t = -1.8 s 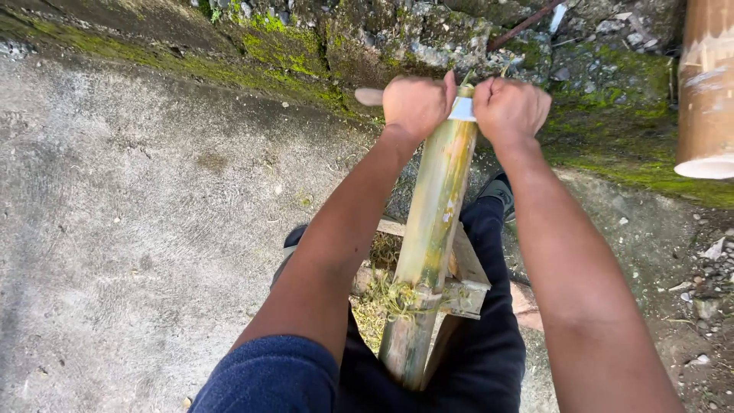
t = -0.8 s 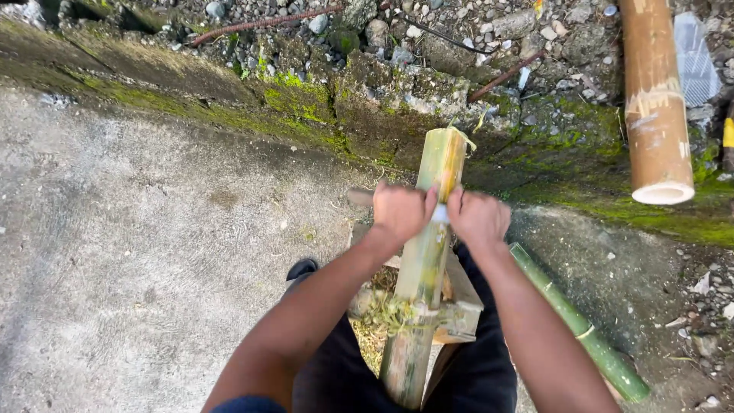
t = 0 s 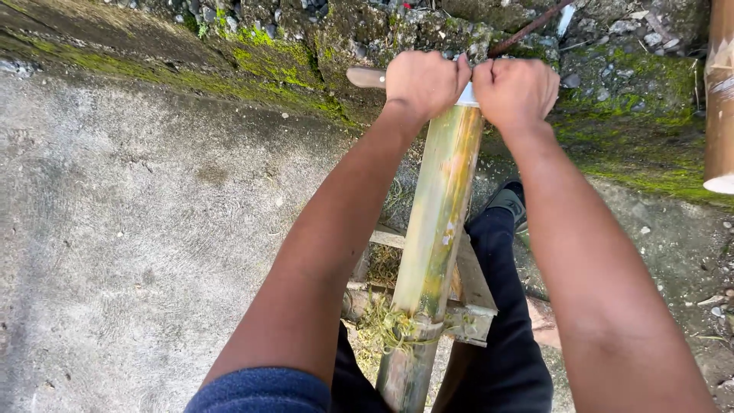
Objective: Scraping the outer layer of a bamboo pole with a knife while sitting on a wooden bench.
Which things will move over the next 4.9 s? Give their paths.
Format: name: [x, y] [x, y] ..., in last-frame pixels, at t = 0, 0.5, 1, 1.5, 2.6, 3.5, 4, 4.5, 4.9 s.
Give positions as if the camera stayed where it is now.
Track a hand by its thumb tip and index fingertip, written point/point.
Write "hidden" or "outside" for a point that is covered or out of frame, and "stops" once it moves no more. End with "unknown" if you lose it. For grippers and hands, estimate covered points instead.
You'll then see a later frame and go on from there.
wooden-handled knife: [459, 92] [457, 96] [456, 99] [457, 108] [458, 99] [446, 146] [421, 232] [426, 201] [454, 84]
left hand: [466, 58]/[439, 92] [461, 63]/[437, 97] [461, 67]/[437, 100] [460, 75]/[437, 106] [460, 69]/[436, 102] [446, 122]/[426, 150] [420, 210]/[398, 236] [428, 175]/[403, 199] [458, 53]/[432, 84]
right hand: [490, 59]/[495, 77] [486, 59]/[489, 79] [486, 63]/[490, 86] [484, 74]/[489, 93] [486, 65]/[489, 91] [471, 117]/[476, 134] [445, 206]/[452, 225] [452, 175]/[457, 194] [483, 50]/[486, 74]

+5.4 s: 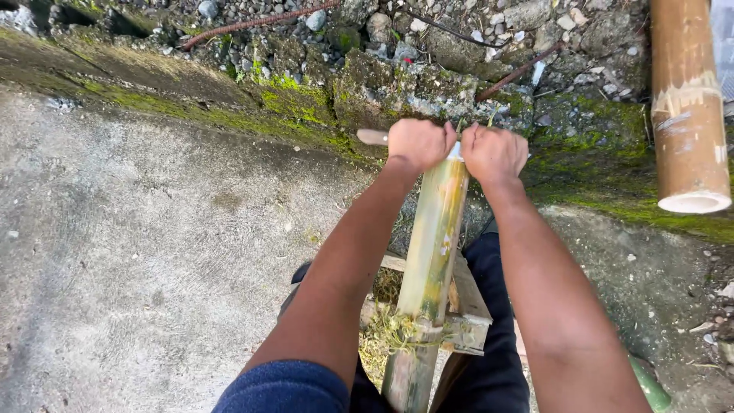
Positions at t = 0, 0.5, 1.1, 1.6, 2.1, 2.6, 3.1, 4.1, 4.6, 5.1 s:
wooden-handled knife: [450, 149] [445, 180] [443, 169] [441, 176] [440, 179] [439, 188] [439, 189] [437, 202] [432, 220] [431, 240]
left hand: [450, 125]/[431, 152] [445, 156]/[426, 181] [442, 148]/[424, 170] [440, 158]/[421, 182] [440, 159]/[423, 181] [438, 171]/[418, 194] [439, 170]/[421, 194] [436, 183]/[417, 206] [434, 198]/[415, 220] [431, 219]/[410, 239]
right hand: [472, 124]/[477, 143] [466, 156]/[469, 175] [464, 148]/[468, 164] [463, 156]/[468, 173] [461, 158]/[467, 177] [462, 166]/[466, 184] [458, 175]/[464, 189] [460, 185]/[464, 202] [457, 198]/[460, 219] [453, 224]/[458, 239]

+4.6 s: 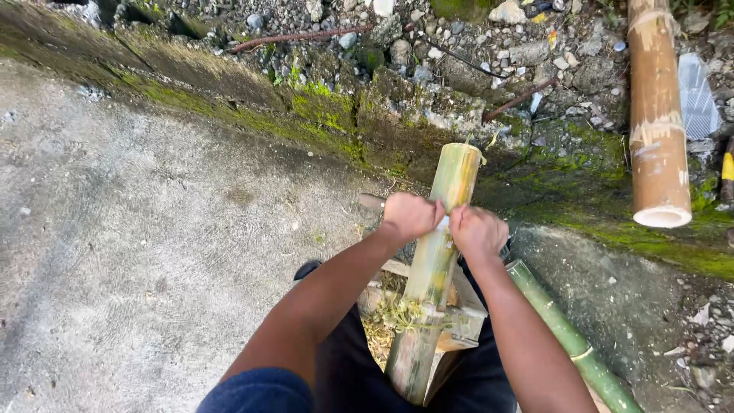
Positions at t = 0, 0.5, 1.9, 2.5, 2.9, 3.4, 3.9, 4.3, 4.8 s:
wooden-handled knife: [438, 221] [436, 239] [435, 234] [425, 271] [435, 233] [433, 237] [429, 261] [430, 255] [430, 253]
left hand: [441, 202]/[422, 221] [437, 220]/[416, 238] [436, 213]/[418, 233] [427, 252]/[409, 270] [434, 217]/[420, 228] [434, 216]/[415, 236] [429, 250]/[409, 255] [432, 236]/[412, 253] [432, 234]/[413, 254]
right hand: [462, 203]/[463, 222] [457, 225]/[460, 240] [456, 216]/[460, 231] [449, 255]/[452, 269] [457, 215]/[461, 232] [454, 218]/[458, 234] [452, 242]/[455, 257] [453, 237]/[455, 246] [453, 235]/[457, 251]

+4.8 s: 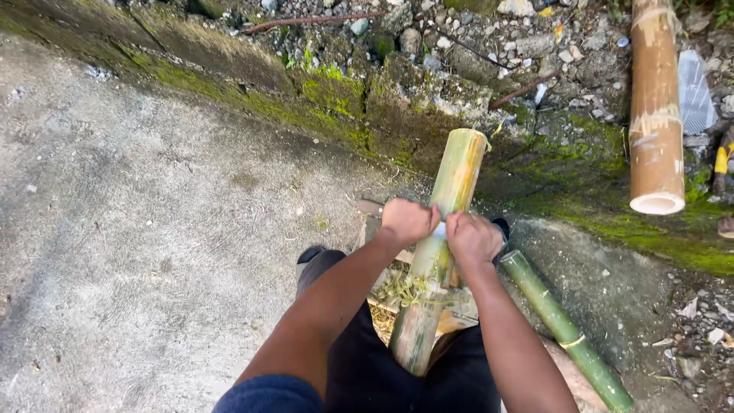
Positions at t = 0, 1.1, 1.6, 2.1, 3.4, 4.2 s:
wooden-handled knife: [435, 228] [429, 250] [430, 249] [427, 261] [426, 265] [428, 255]
left hand: [437, 210]/[418, 230] [431, 232]/[412, 249] [430, 232]/[414, 247] [428, 247]/[408, 263] [427, 245]/[409, 260] [430, 234]/[409, 254]
right hand: [458, 211]/[460, 227] [452, 232]/[454, 246] [450, 233]/[454, 246] [449, 246]/[452, 258] [448, 248]/[451, 255] [450, 239]/[452, 253]

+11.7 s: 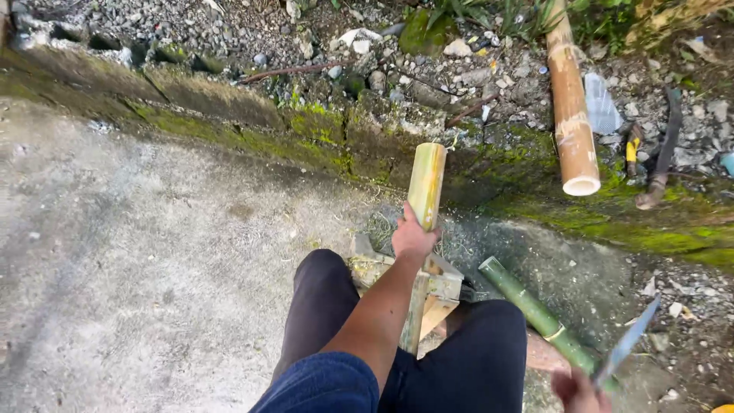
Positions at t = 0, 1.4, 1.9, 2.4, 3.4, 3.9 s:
wooden-handled knife: [617, 356] [477, 192] [471, 193] [474, 198] [417, 155] [406, 153]
partly scraped green bamboo pole: [419, 250] [428, 260] [424, 261] [433, 265] stops
left hand: [440, 231]/[400, 201] [457, 249]/[417, 222] [446, 219]/[410, 207] [422, 191]/[418, 202] [412, 182]/[410, 191] [406, 178]/[398, 188]
right hand: [585, 388]/[582, 386] [464, 225]/[464, 233] [463, 227]/[462, 235] [464, 233]/[461, 238] [469, 240]/[467, 240] [458, 237]/[462, 233]

